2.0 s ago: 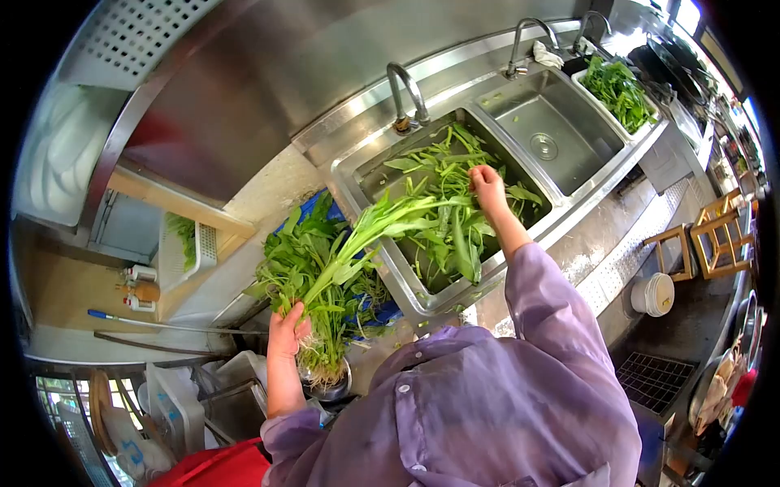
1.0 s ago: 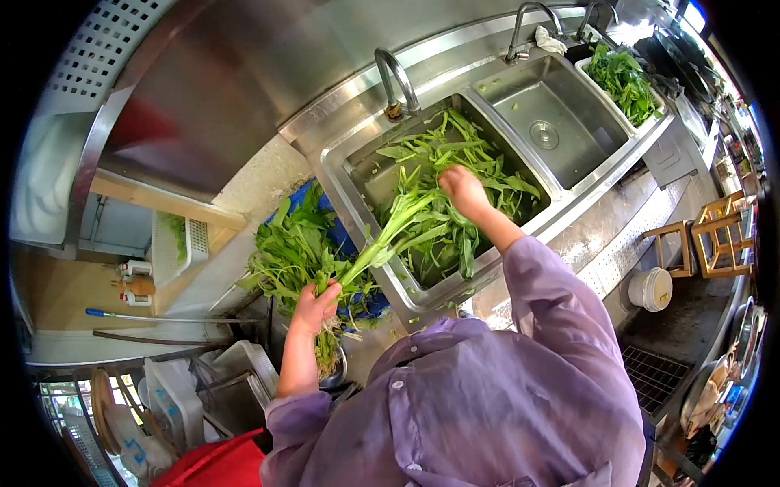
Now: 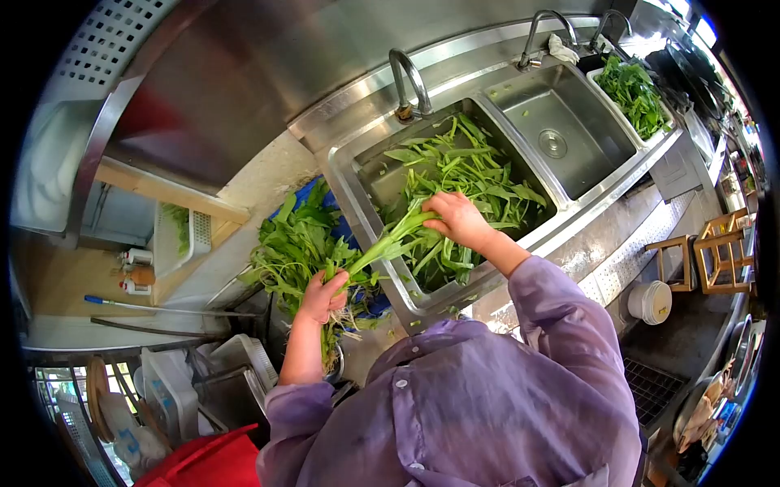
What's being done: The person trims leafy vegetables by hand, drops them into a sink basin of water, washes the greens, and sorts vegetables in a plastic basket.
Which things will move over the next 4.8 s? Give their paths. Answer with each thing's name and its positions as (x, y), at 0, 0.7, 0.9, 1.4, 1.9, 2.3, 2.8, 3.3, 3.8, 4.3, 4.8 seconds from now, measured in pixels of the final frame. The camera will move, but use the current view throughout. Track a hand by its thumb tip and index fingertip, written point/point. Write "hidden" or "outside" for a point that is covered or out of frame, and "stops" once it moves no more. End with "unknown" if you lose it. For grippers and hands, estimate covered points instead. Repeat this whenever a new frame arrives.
bunch of water spinach with roots: (375, 251) (389, 246) (376, 251) (371, 271) (356, 258) (366, 257) (353, 256) (346, 272) (381, 290) (553, 354) outside
left hand: (344, 274)/(345, 274) (373, 266)/(372, 267) (360, 270)/(359, 273) (363, 276)/(358, 272) (352, 257)/(357, 269) (380, 275)/(374, 256) (357, 268)/(359, 264) (324, 256)/(359, 272) (387, 290)/(391, 292) (525, 379)/(544, 358) (539, 395)/(548, 380)
right hand: (428, 224)/(430, 210) (463, 174)/(455, 175) (459, 176)/(463, 157) (413, 259)/(416, 247) (432, 187)/(437, 176) (399, 229)/(393, 219) (419, 208)/(414, 213) (394, 249)/(392, 245) (425, 308)/(422, 294) (542, 357)/(535, 349) outside

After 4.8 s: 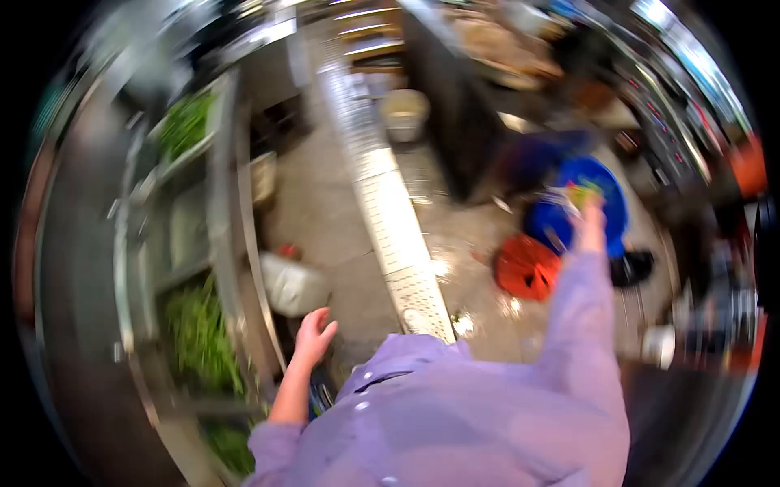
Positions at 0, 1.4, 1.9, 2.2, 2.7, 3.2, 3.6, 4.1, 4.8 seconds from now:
single long water spinach stalk: hidden (251, 486) outside (179, 469) (176, 441) (181, 412) (188, 414) (196, 426) (206, 438)
left hand: (337, 327)/(328, 312) outside outside outside (194, 469)/(199, 467) (197, 441)/(202, 440) (201, 435)/(209, 437) (202, 444)/(213, 444) (221, 448)/(221, 446)
right hand: (590, 201)/(574, 201) (213, 396)/(214, 393) (154, 440)/(151, 441) (157, 429)/(153, 432) (168, 403)/(161, 399) (161, 371)/(164, 373) (193, 343)/(193, 339) (185, 397)/(180, 399) (185, 422)/(185, 416)

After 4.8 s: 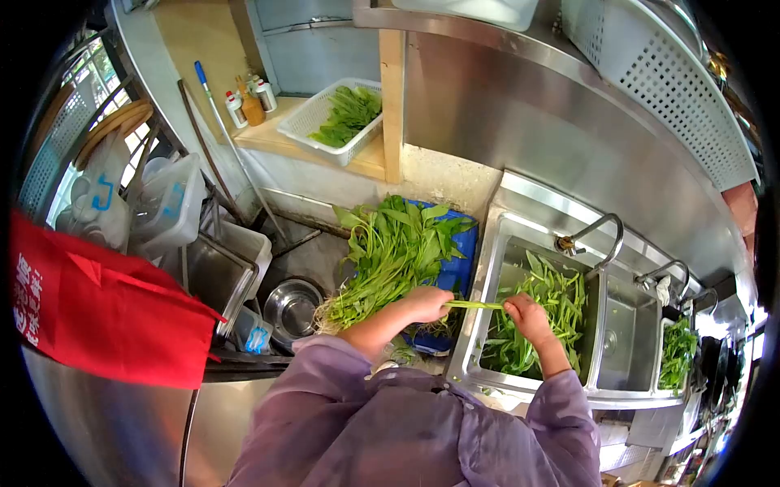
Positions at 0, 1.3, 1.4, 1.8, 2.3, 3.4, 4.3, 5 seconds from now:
single long water spinach stalk: (470, 304) (496, 314) (497, 306) (436, 307) hidden hidden hidden hidden
white plastic basket of lettuce leaves: (338, 119) (338, 119) (338, 119) (338, 119) (338, 119) (333, 123) (311, 361) (306, 367)
left hand: (448, 311)/(448, 305) (497, 321)/(492, 329) (501, 313)/(499, 323) (449, 314)/(439, 319) (435, 328)/(427, 314) (325, 161)/(325, 163) (343, 457)/(325, 437) (348, 454)/(331, 436)
right hand: (507, 304)/(510, 303) (503, 318)/(505, 324) (518, 306)/(509, 318) (553, 317)/(556, 312) (521, 320)/(524, 313) (495, 345)/(496, 345) (405, 282)/(406, 273) (382, 291)/(382, 280)

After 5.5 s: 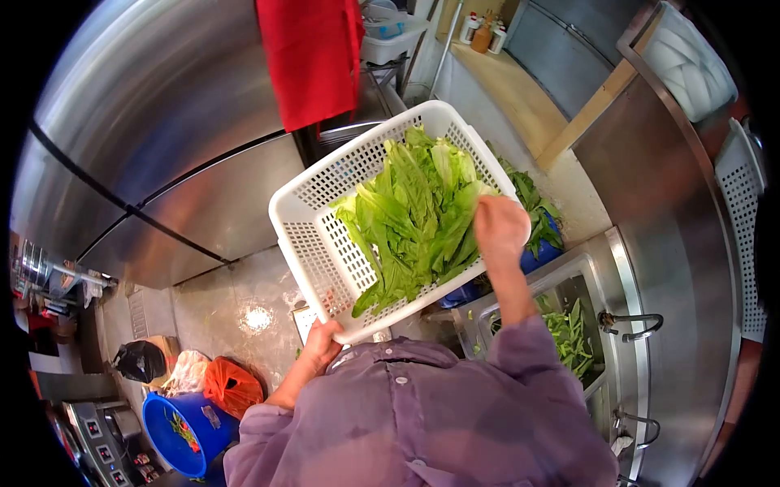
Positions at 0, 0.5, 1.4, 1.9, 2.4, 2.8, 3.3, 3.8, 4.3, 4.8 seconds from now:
white plastic basket of lettuce leaves: (400, 219) (395, 213) (355, 218) (354, 217) (320, 237) (331, 202) (357, 169) (381, 159) (389, 140) (395, 148)
left hand: (342, 329)/(341, 305) (331, 318)/(333, 289) (280, 264)/(298, 242) (280, 230)/(302, 218) (289, 203)/(307, 205) (258, 219)/(271, 215) (295, 236)/(307, 218) (332, 218)/(340, 202) (339, 199)/(349, 183) (341, 199)/(351, 185)
right hand: (478, 207)/(484, 199) (369, 248)/(372, 244) (461, 314)/(466, 314) (402, 343)/(419, 347) (289, 345)/(309, 350) (364, 313)/(393, 312) (441, 328)/(445, 321) (427, 163)/(446, 165) (352, 164)/(366, 161) (444, 159)/(453, 161)

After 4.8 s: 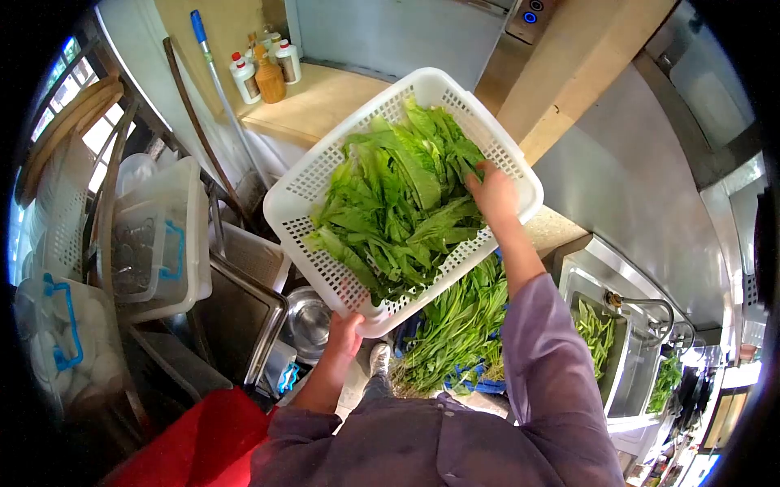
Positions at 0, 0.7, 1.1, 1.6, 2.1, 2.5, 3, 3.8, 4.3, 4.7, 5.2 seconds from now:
white plastic basket of lettuce leaves: (402, 201) (384, 175) (379, 138) (396, 149) (389, 155) (389, 158) (387, 160) (402, 135) (413, 147) stops
wilted lettuce leaf: (469, 174) (473, 218) (527, 285) hidden hidden hidden hidden hidden (544, 341) (565, 466) outside
left hand: (362, 319)/(356, 290) (348, 278)/(342, 258) (343, 205)/(339, 195) (341, 209)/(339, 200) (336, 226)/(333, 214) (333, 226)/(334, 215) (331, 225)/(330, 212) (320, 146)/(310, 142) (529, 340)/(533, 335) (552, 484)/(557, 472) outside
right hand: (471, 174)/(480, 170) (507, 202)/(507, 202) (537, 260)/(534, 265) (442, 191)/(447, 184) (376, 176)/(376, 168) (390, 170)/(398, 163) (417, 147)/(425, 143) (470, 281)/(472, 283) (570, 334)/(558, 338) (567, 463)/(563, 459) outside

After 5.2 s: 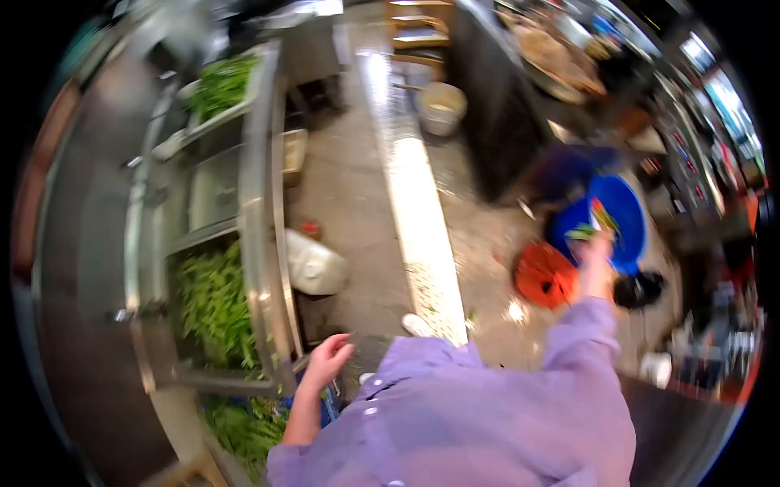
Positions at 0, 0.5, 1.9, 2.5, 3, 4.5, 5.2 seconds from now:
heap of trimmed water spinach pieces: (217, 302) (217, 302) (198, 309) (225, 299) (205, 304) (148, 217) (192, 209)
left hand: (350, 347)/(349, 337) (278, 363)/(279, 355) (201, 329)/(193, 325) (239, 324)/(238, 323) (221, 319)/(209, 320) (135, 225)/(133, 227) (197, 216)/(190, 217)
right hand: (600, 230)/(587, 228) (349, 225)/(353, 226) (198, 292)/(191, 295) (241, 289)/(238, 285) (222, 296)/(203, 296) (143, 213)/(138, 206) (219, 215)/(223, 211)

